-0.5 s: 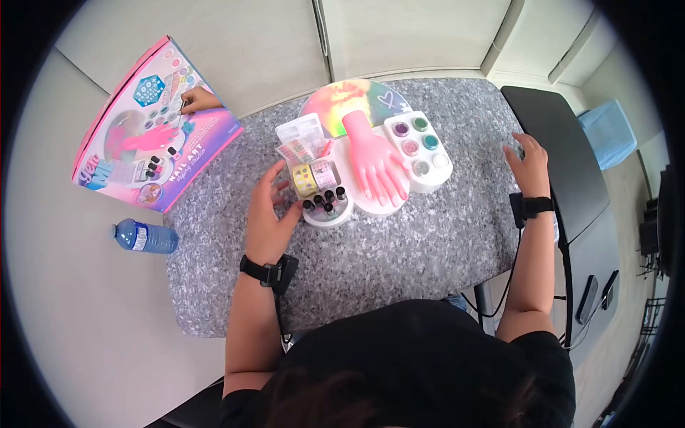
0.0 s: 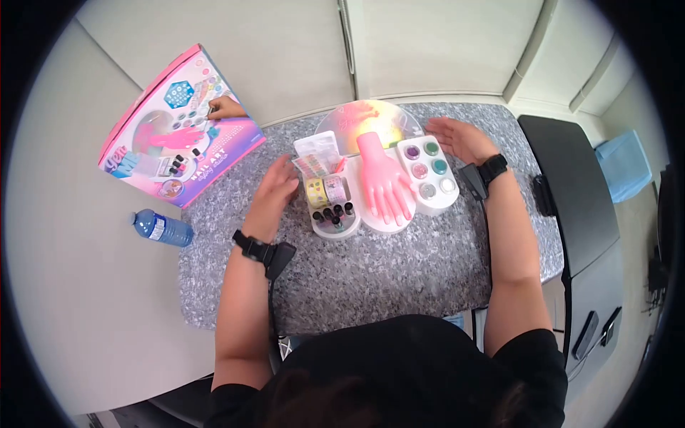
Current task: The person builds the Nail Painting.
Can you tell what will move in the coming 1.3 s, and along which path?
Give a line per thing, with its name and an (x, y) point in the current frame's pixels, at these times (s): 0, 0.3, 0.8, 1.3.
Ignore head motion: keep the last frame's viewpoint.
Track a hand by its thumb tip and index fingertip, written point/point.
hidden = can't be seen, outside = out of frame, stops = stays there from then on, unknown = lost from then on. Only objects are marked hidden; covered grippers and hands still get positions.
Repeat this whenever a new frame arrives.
left hand: (295, 178)/(282, 150) (299, 151)/(311, 142) (301, 159)/(308, 155) (296, 172)/(304, 162)
right hand: (441, 114)/(427, 119) (438, 116)/(424, 121) (428, 121)/(419, 125) (429, 132)/(424, 132)

